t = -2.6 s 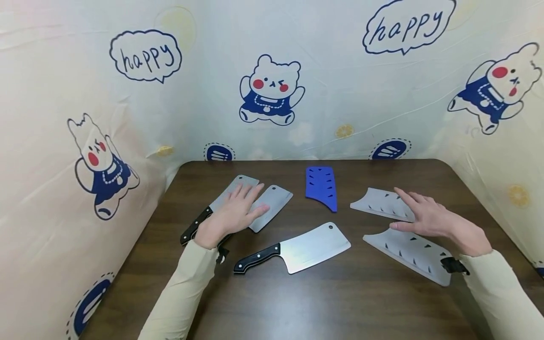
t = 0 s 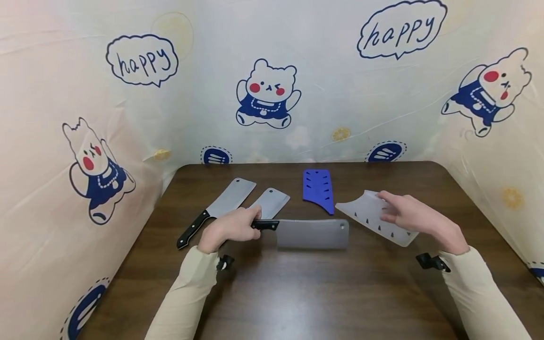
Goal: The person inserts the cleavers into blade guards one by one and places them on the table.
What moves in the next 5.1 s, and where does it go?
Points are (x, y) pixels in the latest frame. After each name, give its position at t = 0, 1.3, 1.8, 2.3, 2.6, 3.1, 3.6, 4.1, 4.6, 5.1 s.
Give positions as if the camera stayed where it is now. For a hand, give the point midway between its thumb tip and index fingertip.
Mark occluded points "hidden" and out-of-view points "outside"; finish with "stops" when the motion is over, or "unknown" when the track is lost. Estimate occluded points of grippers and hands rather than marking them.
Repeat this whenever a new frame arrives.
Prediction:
black-handled steel cleaver: (298, 233) (297, 193) (297, 193) (297, 195) (300, 198) (305, 219) (303, 233) (311, 236) (325, 245) (326, 254)
translucent white blade guard: (380, 217) (377, 214) (376, 216) (378, 219) (377, 218) (385, 221) (376, 232) (367, 236) (344, 245) (344, 255)
left hand: (250, 230) (246, 204) (246, 205) (248, 206) (251, 209) (248, 231) (250, 234) (263, 237) (279, 245) (282, 254)
right hand: (370, 211) (373, 207) (371, 207) (371, 207) (371, 206) (377, 211) (362, 222) (356, 221) (330, 233) (330, 244)

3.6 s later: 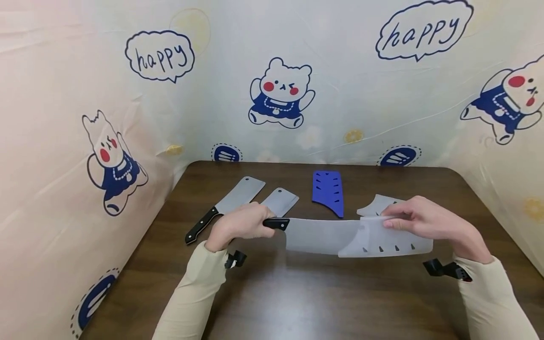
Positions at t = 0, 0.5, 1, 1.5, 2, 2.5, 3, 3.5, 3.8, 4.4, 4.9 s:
black-handled steel cleaver: (313, 235) (321, 238) (335, 248) (335, 257) (339, 283) (343, 292) stops
black-handled steel cleaver: (274, 205) (274, 205) (274, 205) (274, 205) (274, 205) (274, 205) (274, 205) (267, 218) (266, 217) (269, 214) (268, 204)
translucent white blade guard: (388, 237) (379, 240) (355, 249) (353, 259) (357, 284) (362, 292) stops
translucent white blade guard: (382, 205) (382, 205) (382, 205) (382, 205) (382, 205) (382, 205) (382, 205) (382, 205) (400, 213) (405, 213) (406, 209)
left hand: (260, 233) (273, 237) (289, 246) (291, 255) (290, 274) (274, 245) (251, 224) (238, 226) (235, 226) (235, 223) (235, 212)
right hand: (375, 226) (368, 225) (341, 236) (341, 247) (341, 264) (354, 238) (379, 216) (392, 209) (395, 213) (397, 213) (406, 210)

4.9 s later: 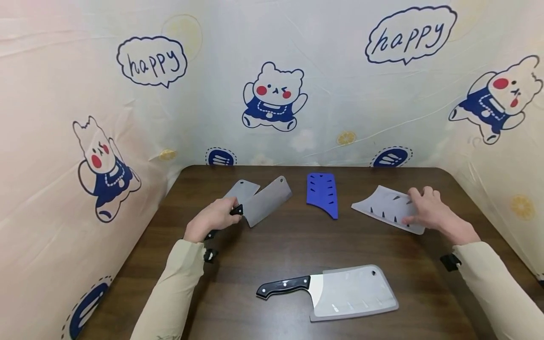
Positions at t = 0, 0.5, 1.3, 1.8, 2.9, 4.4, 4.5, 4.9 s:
black-handled steel cleaver: (258, 207) (261, 190) (267, 182) (279, 184) (284, 184) (306, 213) (310, 216) (315, 219)
translucent white blade guard: (390, 209) (392, 192) (385, 182) (375, 186) (376, 187) (384, 197) (373, 204) (332, 214)
left hand: (230, 215) (235, 194) (236, 190) (243, 191) (246, 194) (270, 215) (274, 216) (281, 219)
right hand: (398, 210) (396, 189) (408, 158) (399, 160) (404, 161) (406, 167) (392, 170) (347, 184)

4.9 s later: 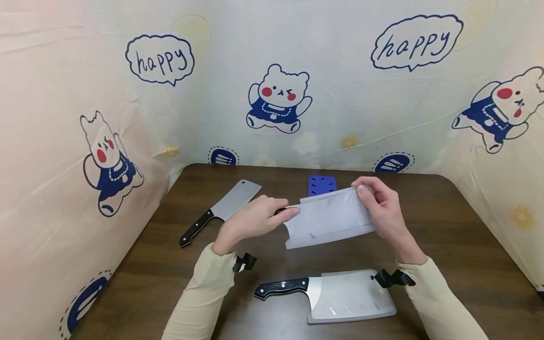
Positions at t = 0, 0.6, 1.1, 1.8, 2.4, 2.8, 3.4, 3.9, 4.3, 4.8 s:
black-handled steel cleaver: (317, 221) (322, 225) (307, 244) (304, 251) stops
black-handled steel cleaver: (229, 206) (229, 206) (229, 206) (229, 206) (229, 206) (231, 205) (235, 208) (236, 214) (239, 210) (253, 202)
translucent white blade guard: (334, 216) (338, 221) (323, 242) (319, 251) stops
blue blade guard: (322, 185) (322, 185) (322, 185) (322, 185) (324, 192) (328, 201) (350, 206) (355, 207) (356, 206) (351, 203)
left hand: (283, 219) (279, 226) (272, 246) (260, 231) (216, 216) (206, 219) (204, 220) (204, 223) (208, 217) (222, 208)
right hand: (350, 187) (336, 201) (323, 225) (324, 207) (323, 204) (324, 206) (342, 215) (346, 210) (347, 208) (345, 206)

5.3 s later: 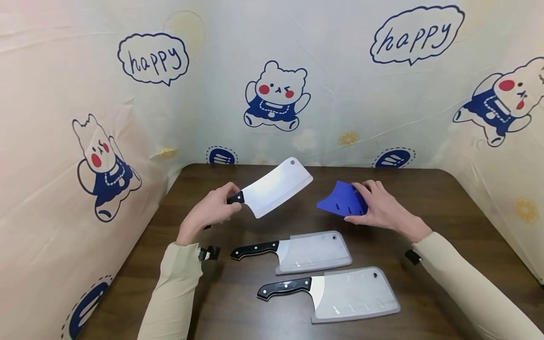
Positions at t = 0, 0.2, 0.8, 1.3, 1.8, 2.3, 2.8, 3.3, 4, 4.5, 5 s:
black-handled steel cleaver: (265, 195) (270, 196) (279, 197) (279, 199) (280, 222) (284, 232) (290, 236) (293, 222) (290, 226) (297, 230) (315, 219)
blue blade guard: (348, 201) (349, 200) (348, 203) (347, 201) (351, 216) (354, 224) (351, 232) (358, 206) (354, 210) (338, 221) (329, 215)
left hand: (232, 201) (233, 203) (244, 204) (247, 206) (242, 220) (249, 224) (253, 225) (256, 214) (256, 219) (267, 225) (284, 215)
right hand: (343, 202) (346, 203) (344, 205) (343, 204) (348, 218) (350, 226) (345, 235) (366, 207) (363, 210) (346, 218) (333, 214)

